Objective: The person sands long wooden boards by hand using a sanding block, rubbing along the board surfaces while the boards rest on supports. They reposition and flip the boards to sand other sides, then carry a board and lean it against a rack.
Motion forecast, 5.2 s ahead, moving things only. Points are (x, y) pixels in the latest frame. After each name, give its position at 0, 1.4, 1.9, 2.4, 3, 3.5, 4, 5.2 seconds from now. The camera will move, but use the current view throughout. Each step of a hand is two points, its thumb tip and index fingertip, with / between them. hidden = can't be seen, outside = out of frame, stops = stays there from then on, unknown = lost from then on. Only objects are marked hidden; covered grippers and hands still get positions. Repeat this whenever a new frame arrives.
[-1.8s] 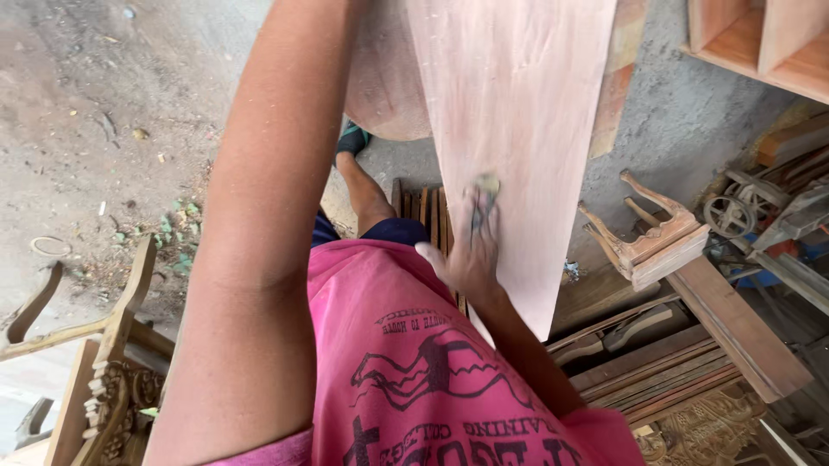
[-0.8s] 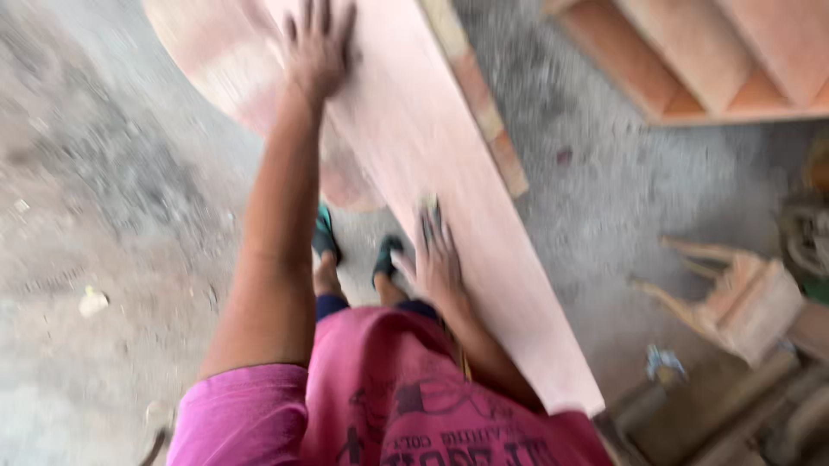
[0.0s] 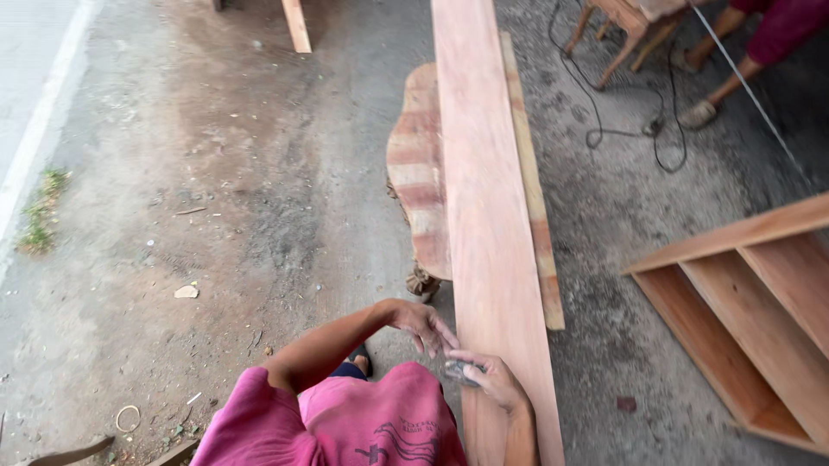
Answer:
folded piece of sandpaper: (461, 369) (464, 148) (448, 73) (451, 81) (450, 61) outside outside (478, 1)
left hand: (439, 350)/(463, 345) (240, 242)/(233, 238) (240, 201)/(231, 205) (283, 66)/(279, 66) (330, 23)/(332, 25) outside outside outside
right hand: (464, 367)/(452, 354) (445, 149)/(453, 141) (438, 80)/(446, 72) (436, 87)/(447, 82) (435, 62)/(447, 59) outside outside (472, 7)/(487, 11)

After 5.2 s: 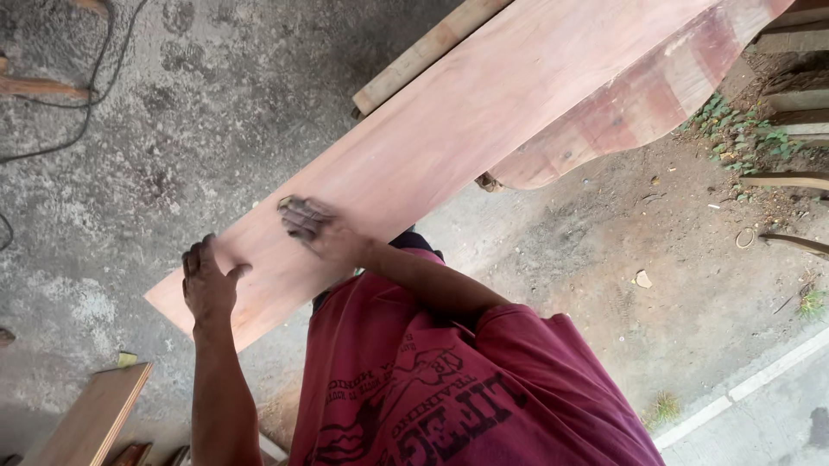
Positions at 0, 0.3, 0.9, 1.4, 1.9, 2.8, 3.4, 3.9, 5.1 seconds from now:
folded piece of sandpaper: (291, 211) (516, 56) (407, 175) (395, 313) (365, 429) (215, 424) (213, 439) (262, 437) outside
left hand: (250, 267)/(209, 234) (249, 269)/(210, 235) (257, 259)/(215, 229) (252, 247)/(219, 220) (247, 320)/(247, 301) (197, 415)/(196, 402) (198, 442)/(231, 421) (260, 416)/(257, 413) (306, 464)/(314, 453)
right hand: (310, 212)/(293, 188) (488, 63)/(487, 41) (389, 184)/(402, 159) (383, 317)/(392, 299) (384, 441)/(379, 422) (229, 433)/(263, 413) (226, 443)/(236, 440) (254, 453)/(285, 438) outside

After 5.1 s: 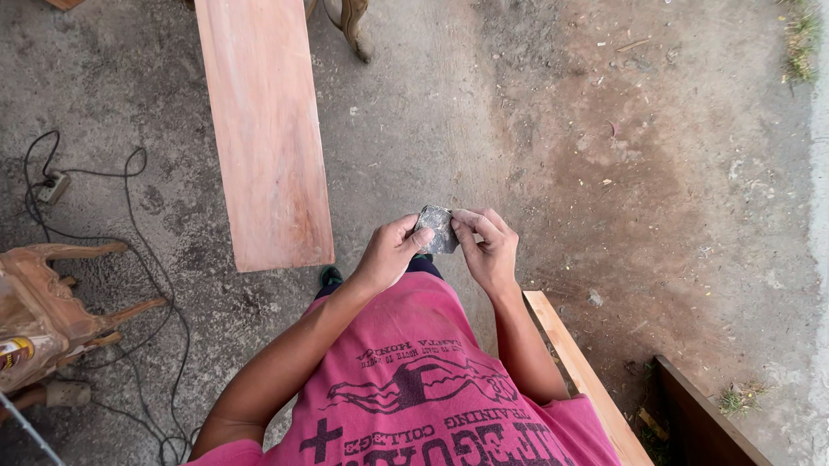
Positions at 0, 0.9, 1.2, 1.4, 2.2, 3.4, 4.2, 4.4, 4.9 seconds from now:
folded piece of sandpaper: (437, 229) (416, 256) (401, 262) (414, 255) (523, 109) outside (300, 154) (301, 147) (315, 169)
left hand: (430, 231)/(436, 229) (401, 256)/(392, 249) (378, 257)/(375, 256) (390, 248)/(385, 247) (328, 79)/(296, 40) (220, 136)/(218, 166) (338, 214)/(343, 231) (337, 222)/(336, 223) (336, 223)/(334, 220)
right hand: (457, 224)/(457, 215) (414, 267)/(408, 261) (407, 270)/(393, 259) (417, 259)/(400, 248) (526, 113)/(510, 116) outside (319, 122)/(310, 141) (317, 131)/(314, 148) (327, 168)/(325, 182)

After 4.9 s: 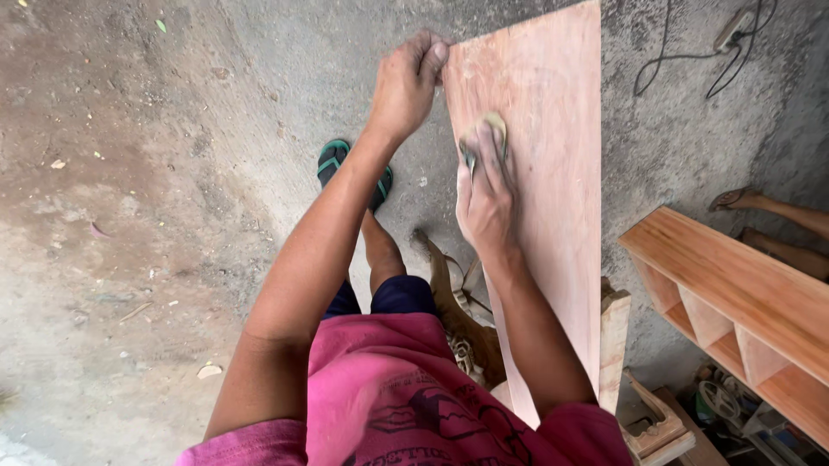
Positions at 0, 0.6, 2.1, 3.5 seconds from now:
folded piece of sandpaper: (483, 137) (481, 70) (489, 57) (482, 116)
left hand: (444, 44)/(446, 48) (445, 48)/(452, 49) (454, 45)/(448, 66) (450, 46)/(445, 58)
right hand: (465, 143)/(467, 118) (464, 115)/(469, 80) (473, 118)/(478, 80) (467, 123)/(481, 91)

